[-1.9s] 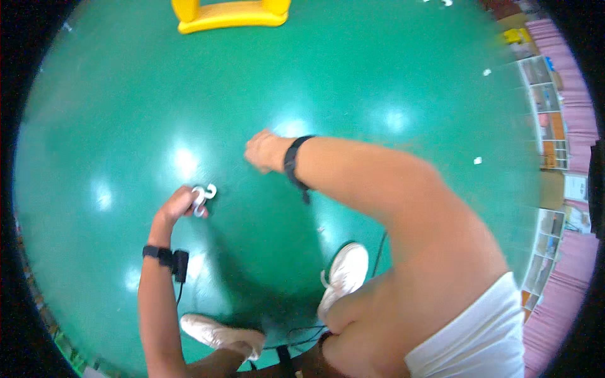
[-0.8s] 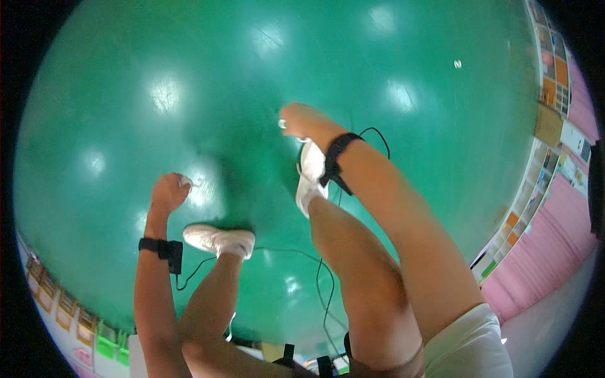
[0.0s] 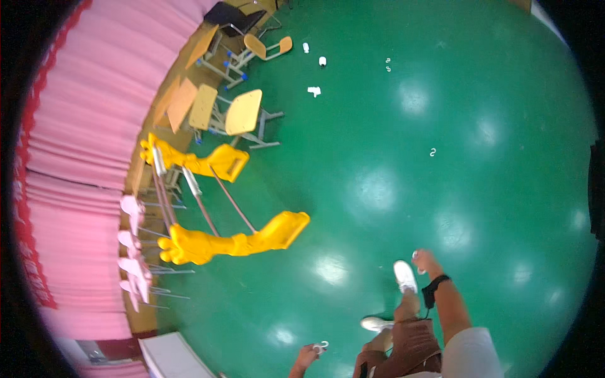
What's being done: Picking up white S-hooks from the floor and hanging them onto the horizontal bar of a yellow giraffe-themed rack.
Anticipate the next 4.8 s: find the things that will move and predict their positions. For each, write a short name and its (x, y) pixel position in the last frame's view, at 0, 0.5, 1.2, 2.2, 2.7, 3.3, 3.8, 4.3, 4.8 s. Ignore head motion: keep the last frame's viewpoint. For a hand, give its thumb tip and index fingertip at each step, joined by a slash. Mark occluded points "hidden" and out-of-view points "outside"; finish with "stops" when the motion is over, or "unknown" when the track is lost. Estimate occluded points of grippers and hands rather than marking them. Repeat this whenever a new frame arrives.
bunch of white S-hooks: (320, 347) (308, 336) (278, 223) (217, 134) (184, 130) (165, 135) (157, 161) (163, 181) (166, 180)
bunch of white S-hooks: (416, 258) (409, 238) (320, 185) (216, 118) (189, 117) (175, 122) (163, 142) (163, 161) (163, 164)
left hand: (318, 344)/(323, 344) (306, 337)/(306, 335) (275, 224)/(279, 225) (214, 134)/(220, 137) (183, 129)/(184, 130) (165, 133)/(166, 132) (156, 162)/(158, 160) (161, 184)/(163, 182) (165, 181)/(165, 183)
right hand: (411, 257)/(416, 254) (405, 242)/(406, 234) (312, 189)/(319, 182) (210, 126)/(215, 122) (186, 124)/(189, 121) (173, 131)/(175, 128) (161, 147)/(163, 144) (162, 166)/(163, 162) (162, 170)/(162, 170)

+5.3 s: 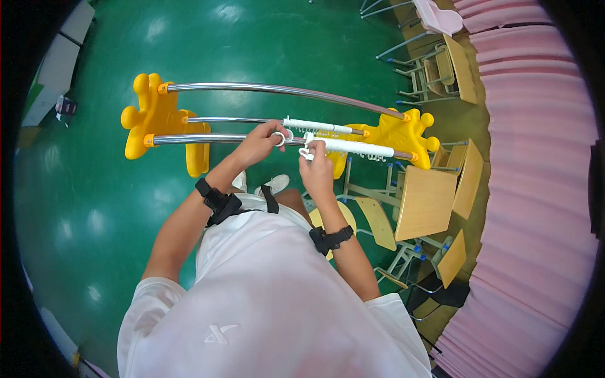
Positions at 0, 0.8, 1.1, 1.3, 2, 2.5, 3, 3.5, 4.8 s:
bunch of white S-hooks: (283, 137) (280, 136) (279, 137) (279, 136) (280, 146) (270, 150) (282, 132) (276, 130) (279, 137)
bunch of white S-hooks: (306, 150) (295, 158) (293, 162) (294, 163) (302, 165) (302, 146) (296, 150) (287, 148) (292, 155)
left hand: (281, 136)/(286, 135) (279, 134)/(285, 132) (279, 133)/(284, 131) (279, 133)/(284, 131) (279, 145)/(283, 142) (269, 149)/(272, 140) (284, 130)/(284, 124) (285, 134)/(275, 138) (283, 138)/(287, 128)
right hand: (304, 152)/(311, 141) (297, 151)/(307, 129) (294, 149)/(304, 129) (293, 152)/(305, 129) (294, 143)/(288, 151) (294, 133)/(298, 145) (285, 140)/(285, 147) (287, 142)/(288, 147) (297, 160)/(297, 147)

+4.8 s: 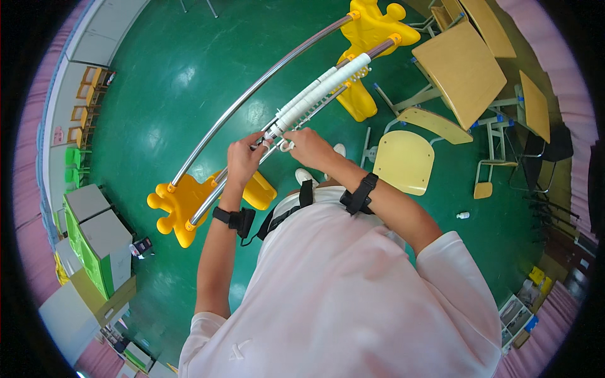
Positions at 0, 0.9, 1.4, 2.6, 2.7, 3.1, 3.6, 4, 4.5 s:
bunch of white S-hooks: (286, 145) (284, 149) (270, 141) (281, 148) (280, 149) (283, 149) (283, 148) (284, 153) (272, 157)
left hand: (266, 141)/(263, 130) (257, 142)/(258, 140) (258, 143)/(254, 133) (272, 136)/(268, 144) (272, 136)/(267, 144) (271, 135)/(265, 143) (269, 138)/(267, 129) (260, 139)/(254, 130) (269, 156)/(268, 159)
right hand: (293, 145)/(285, 136) (271, 149)/(275, 148) (265, 141)/(270, 136) (279, 148)/(288, 149) (279, 147)/(287, 149) (281, 147)/(287, 150) (282, 147)/(283, 148) (279, 153)/(284, 151) (274, 159)/(276, 150)

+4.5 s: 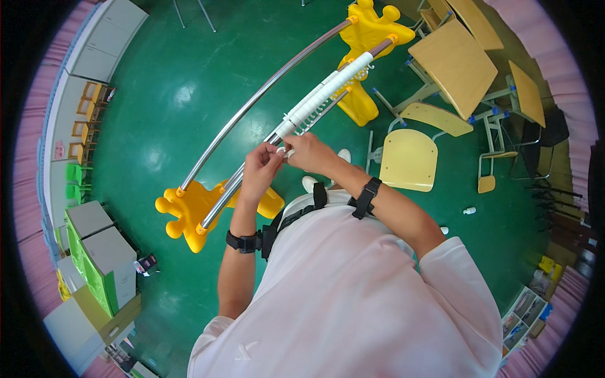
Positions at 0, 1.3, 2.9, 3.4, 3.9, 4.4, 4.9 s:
bunch of white S-hooks: (285, 152) (265, 141) (270, 147) stops
left hand: (283, 151)/(282, 154) (271, 144)/(263, 133) (278, 154)/(255, 140) (278, 153)/(262, 137) (276, 156)/(261, 136) (276, 153)/(261, 135) (274, 148)/(266, 142)
right hand: (287, 156)/(289, 147) (308, 114)/(296, 97) (302, 116)/(295, 110) stops

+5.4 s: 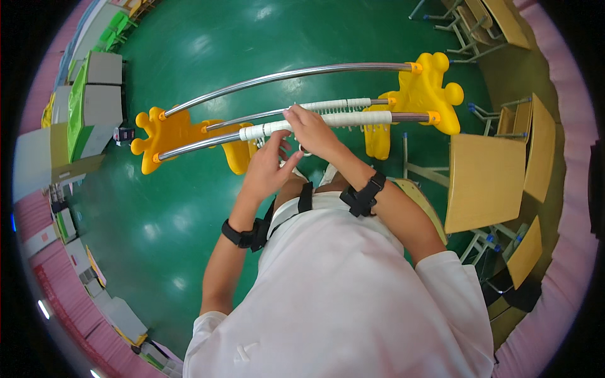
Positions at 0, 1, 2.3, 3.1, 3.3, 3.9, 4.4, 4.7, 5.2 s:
bunch of white S-hooks: (303, 148) (220, 128) (236, 135) (241, 135) stops
left hand: (300, 152)/(291, 136) (224, 129)/(222, 127) (234, 127)/(230, 139) (240, 127)/(242, 125) (241, 128)/(242, 121) (246, 140)/(251, 127) (265, 137)/(264, 135) stops
right hand: (284, 116)/(286, 113) (299, 99)/(315, 102) (298, 97)/(314, 103) (300, 96)/(315, 104) stops

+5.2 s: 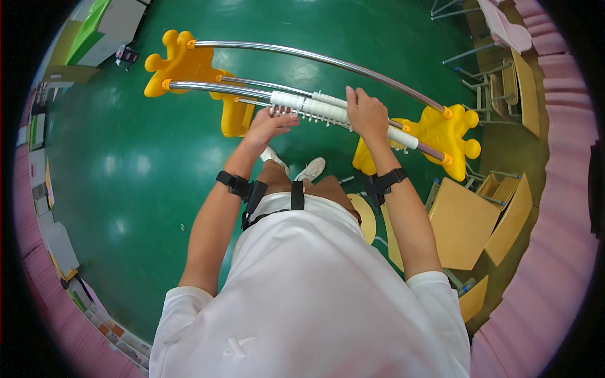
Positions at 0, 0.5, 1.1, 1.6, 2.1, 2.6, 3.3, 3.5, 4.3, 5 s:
white S-hook: (182, 227) (182, 227) (182, 227) (182, 227) (182, 227) (182, 227) (182, 227) (189, 216) hidden hidden
white S-hook: hidden hidden (247, 295) (247, 295) (247, 295) (247, 295) (247, 295) (252, 301) (244, 295) (225, 264)
white S-hook: hidden hidden (242, 289) (242, 289) (242, 289) (242, 289) (242, 289) (242, 289) (246, 293) (225, 265)
left hand: (295, 113)/(294, 110) (231, 157)/(229, 154) (203, 247)/(213, 246) (198, 258)/(202, 256) (221, 280)/(223, 275) (220, 307)/(222, 304) (248, 293)/(245, 300) (254, 292)/(251, 302) (243, 295)/(249, 293) (225, 267)/(231, 261)
right hand: (349, 87)/(356, 100) (357, 90)/(366, 92) (211, 142)/(213, 141) (164, 151)/(169, 147) (137, 203)/(140, 200) (149, 231)/(150, 227) (181, 217)/(173, 217) (193, 213)/(186, 206) (163, 224)/(160, 221) (178, 325)/(177, 321)

